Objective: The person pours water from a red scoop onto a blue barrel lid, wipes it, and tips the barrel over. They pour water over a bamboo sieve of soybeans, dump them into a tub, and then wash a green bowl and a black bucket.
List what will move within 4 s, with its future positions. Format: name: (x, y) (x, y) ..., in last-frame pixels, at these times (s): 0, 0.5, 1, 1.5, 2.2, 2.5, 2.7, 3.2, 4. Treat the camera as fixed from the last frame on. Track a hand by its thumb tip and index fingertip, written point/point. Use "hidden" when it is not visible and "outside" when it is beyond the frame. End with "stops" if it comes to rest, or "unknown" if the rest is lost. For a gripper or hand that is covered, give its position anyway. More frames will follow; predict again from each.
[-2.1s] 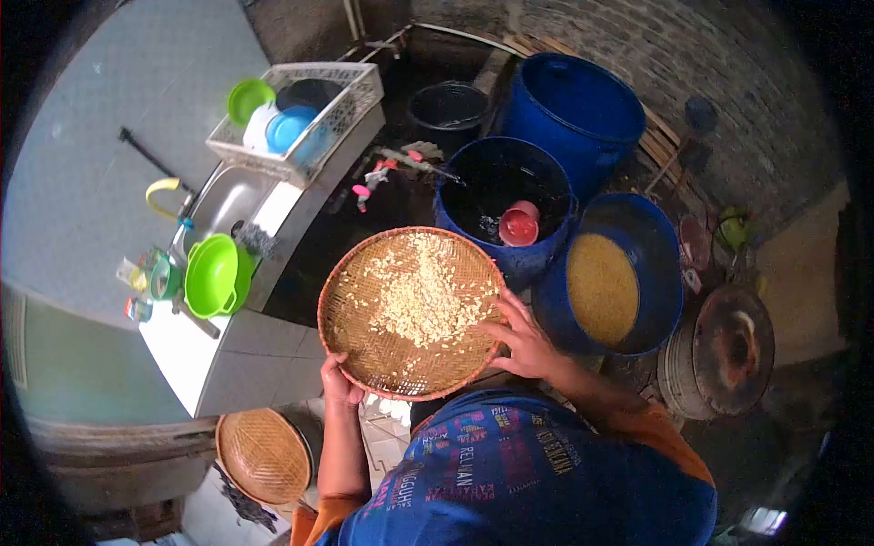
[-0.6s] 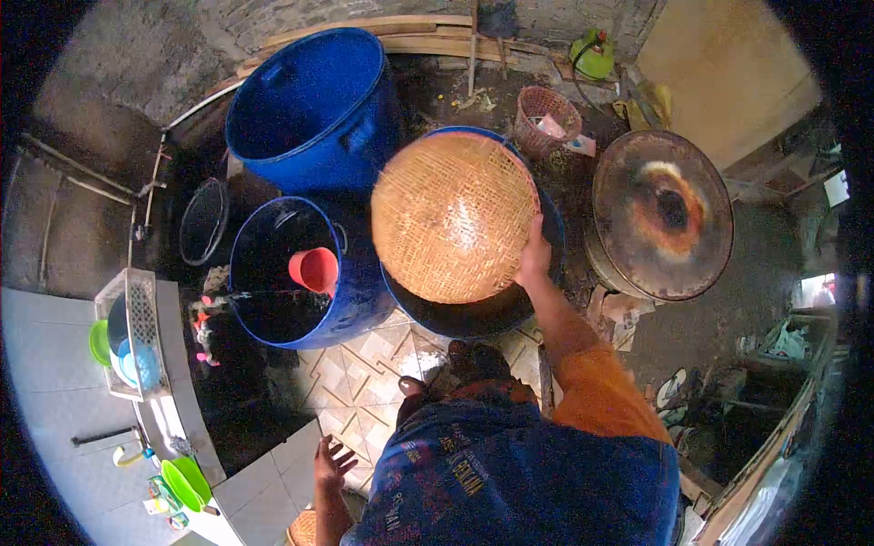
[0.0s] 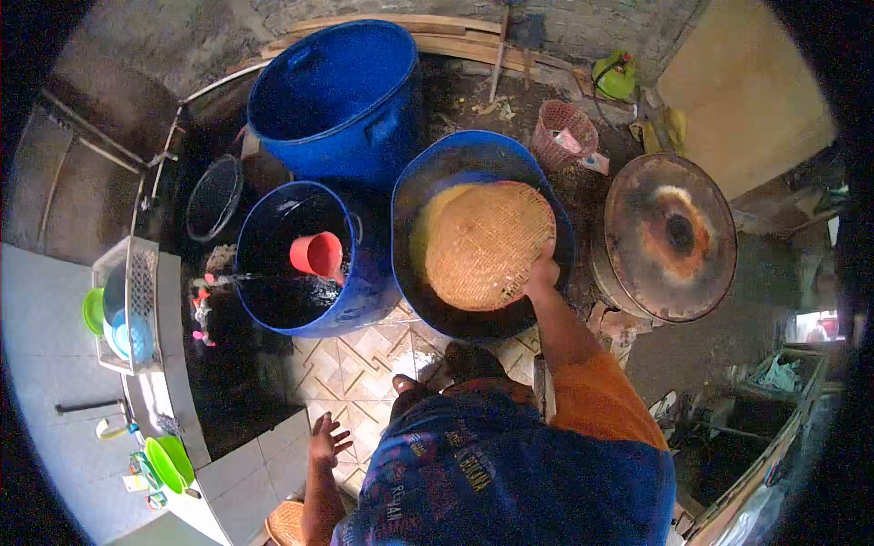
small round bamboo sieve: (490, 246) (495, 253) (499, 238) (530, 237) (428, 278) (481, 259) (489, 247) (528, 237) (530, 239)
left hand: (326, 412)/(327, 411) (332, 424)/(332, 424) (338, 411)/(338, 408) (349, 399)/(348, 396) (408, 330)/(379, 292) (450, 345)/(441, 298) (435, 352)/(411, 305) (394, 370)/(372, 336) (393, 376)/(374, 349)
right hand: (551, 236)/(533, 249) (537, 248)/(522, 261) (543, 232)/(535, 250) (569, 227)/(554, 235) (450, 347)/(455, 321) (472, 262)/(475, 245) (506, 267)/(504, 239) (542, 242)/(540, 230) (551, 237)/(547, 230)

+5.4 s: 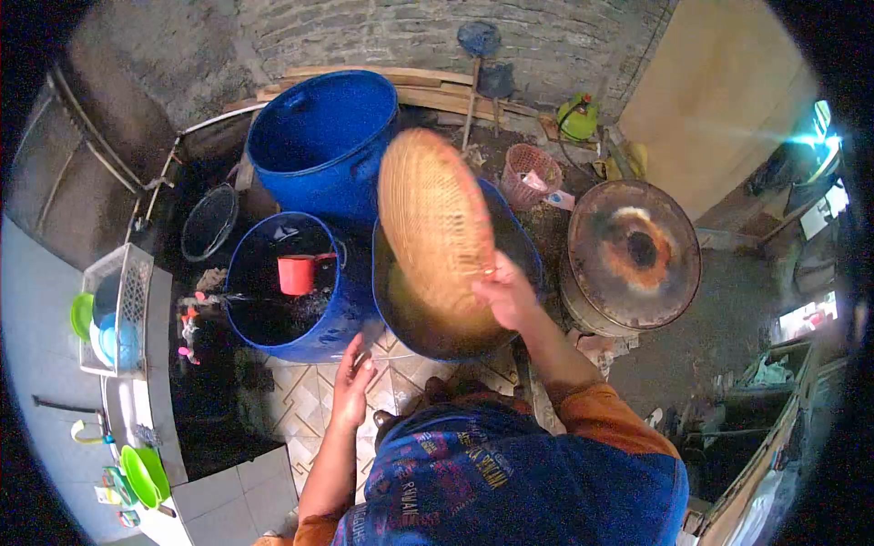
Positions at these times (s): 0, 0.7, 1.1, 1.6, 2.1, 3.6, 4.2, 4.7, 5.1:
small round bamboo sieve: (436, 222) (454, 265) (355, 341) (286, 404) (264, 472) (272, 433) (292, 452) stops
red plastic water scoop: (296, 274) (296, 274) (296, 274) (296, 274) (293, 273) (333, 308) (305, 272) (257, 270) (282, 397)
left hand: (369, 358)/(357, 333) (342, 368)/(345, 356) (259, 398)/(292, 363) (272, 482)/(266, 454) (277, 516)/(273, 501) (267, 474)/(272, 460) (298, 485)/(302, 474) (306, 480)/(306, 472) (308, 465)/(310, 466)
right hand: (471, 283)/(466, 252) (478, 294)/(475, 281) (451, 382)/(432, 382) (349, 355)/(321, 339) (283, 298)/(293, 283) (313, 288)/(323, 284) (292, 276)/(304, 279) (245, 303)/(255, 305) (273, 415)/(270, 410)

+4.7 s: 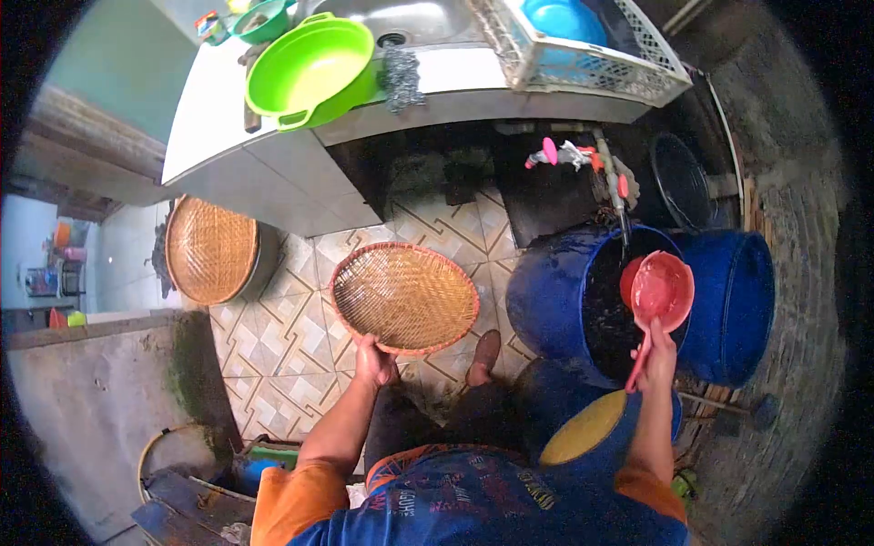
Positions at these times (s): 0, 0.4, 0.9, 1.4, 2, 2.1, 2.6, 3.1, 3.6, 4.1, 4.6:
small round bamboo sieve: (404, 298) (409, 282) (383, 283) (382, 269) (384, 251) (380, 258) (409, 258) (398, 297) (378, 296) (285, 298) (201, 252)
red plastic water scoop: (658, 289) (484, 290) (418, 275) (398, 260) (410, 255) (412, 251) (494, 274) (469, 280) (466, 297) (468, 341) (429, 352)
left hand: (376, 329)/(383, 320) (385, 307)/(380, 302) (374, 297)/(361, 292) (391, 282)/(366, 272) (400, 273)/(397, 265) (404, 266)/(401, 258) (354, 281)/(368, 278) (383, 286)/(385, 292) (351, 329)/(343, 324) (243, 332)/(233, 324) (272, 379)/(260, 365)
right hand: (654, 314)/(645, 320) (492, 318)/(495, 309) (427, 291)/(435, 286) (411, 283)/(414, 273) (427, 279)/(429, 270) (428, 276)/(430, 267) (490, 303)/(496, 299) (473, 315)/(477, 309) (474, 336)/(479, 324) (472, 370)/(483, 356) (435, 377)/(442, 377)

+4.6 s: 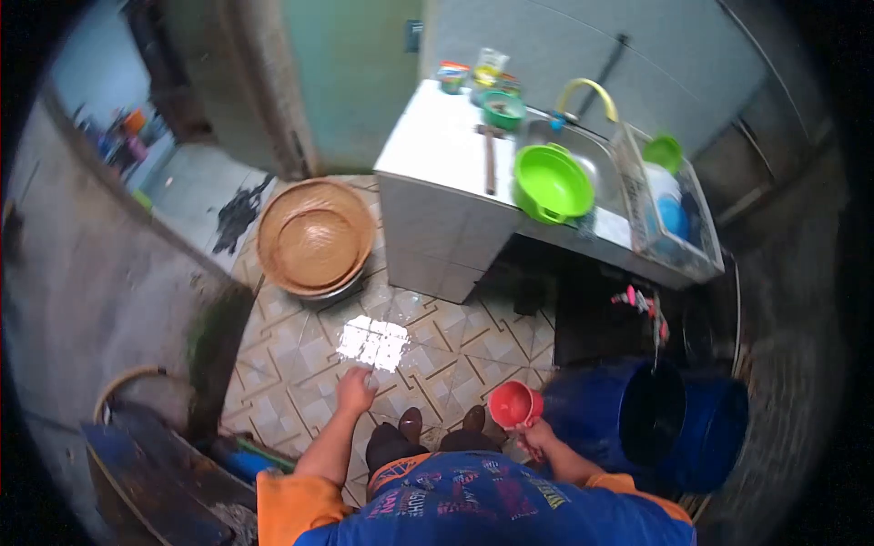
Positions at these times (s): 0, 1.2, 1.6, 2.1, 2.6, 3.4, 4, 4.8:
red plastic water scoop: (515, 405) (674, 390) (634, 416) (657, 408) (608, 277) (546, 180) stops
green two-handled bowl: (553, 183) (545, 184) (525, 238) (434, 311) (451, 315) (428, 310) (451, 294) (562, 324)
grey mesh scrubber: (584, 224) (584, 224) (584, 224) (584, 224) (584, 224) (584, 206) (533, 172) (550, 316)
left hand: (375, 383)/(367, 366) (528, 196)/(527, 198) (499, 259)/(494, 253) (408, 342)/(414, 337) (423, 340)/(424, 330) (400, 340)/(395, 324) (423, 322)/(414, 304) (536, 335)/(522, 303)
right hand: (518, 423)/(523, 424) (659, 421)/(659, 414) (617, 416)/(614, 419) (655, 430)/(650, 431) (628, 325)/(620, 322) (584, 208)/(591, 199) (542, 169)/(541, 167) (562, 330)/(571, 310)

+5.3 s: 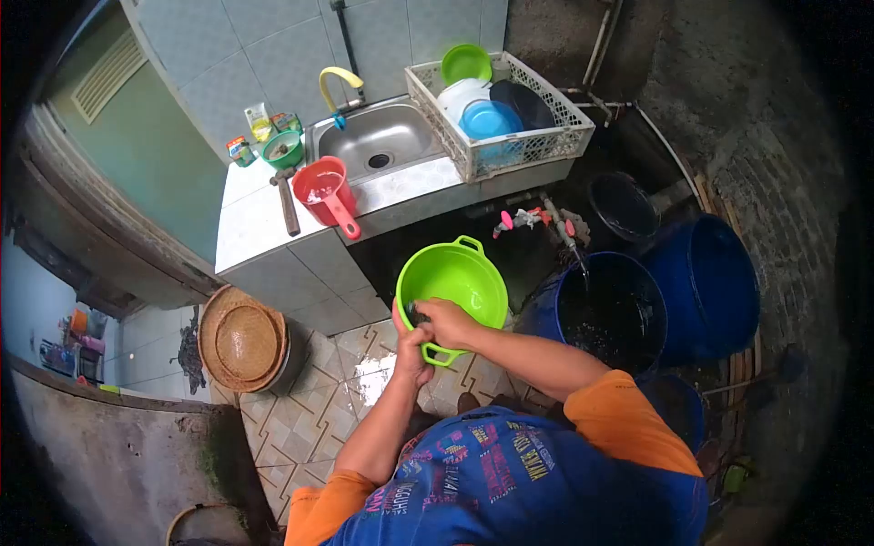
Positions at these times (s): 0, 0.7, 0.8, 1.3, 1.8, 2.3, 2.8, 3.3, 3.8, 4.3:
green two-handled bowl: (452, 295) (456, 298) (467, 295) (466, 289) (454, 289) (441, 296) (434, 288) (432, 294) (459, 305) (444, 309)
grey mesh scrubber: (417, 315) (446, 265) (442, 260) (413, 280) (435, 264) (441, 295) (438, 352) (430, 346) (415, 264) (432, 349)
left hand: (430, 333)/(413, 298) (433, 339)/(405, 290) (436, 337)/(409, 287) (433, 334)/(415, 290) (426, 331)/(399, 284) (425, 332)/(386, 279) (414, 326)/(373, 287) (413, 332)/(371, 292) (427, 342)/(401, 308) (422, 350)/(390, 303)
right hand: (426, 309)/(424, 298) (457, 278)/(462, 264) (435, 272)/(443, 253) (429, 270)/(432, 247) (446, 272)/(437, 264) (451, 298)/(440, 290) (430, 335)/(422, 327) (430, 344)/(421, 334) (424, 283)/(425, 263) (437, 329)/(430, 322)

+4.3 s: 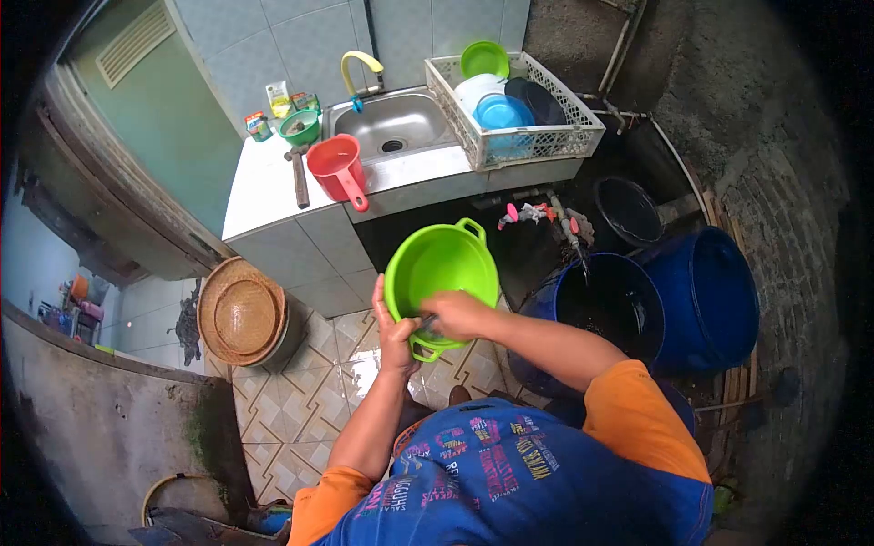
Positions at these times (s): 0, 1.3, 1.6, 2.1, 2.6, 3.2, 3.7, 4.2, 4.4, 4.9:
green two-handled bowl: (442, 283) (422, 279) (444, 289) (422, 276) (416, 276) (431, 291) (419, 298) (444, 305) (448, 300) (420, 258)
grey mesh scrubber: (427, 325) (412, 330) (418, 215) (438, 287) (428, 315) (425, 297) (444, 335) (466, 253) (440, 295) (465, 280)
left hand: (417, 320)/(390, 273) (375, 298)/(379, 284) (399, 306)/(399, 289) (399, 301)/(362, 264) (394, 300)/(360, 262) (396, 307)/(380, 281) (371, 299)/(375, 287) (423, 298)/(411, 304) (417, 293)/(414, 302) (370, 278)/(389, 268)
right hand: (434, 305)/(428, 298) (426, 338)/(413, 326) (435, 232)/(432, 224) (448, 291)/(445, 283) (451, 298)/(447, 291) (437, 302)/(428, 288) (457, 338)/(449, 321) (460, 283)/(459, 258) (445, 299)/(443, 277) (466, 283)/(470, 268)

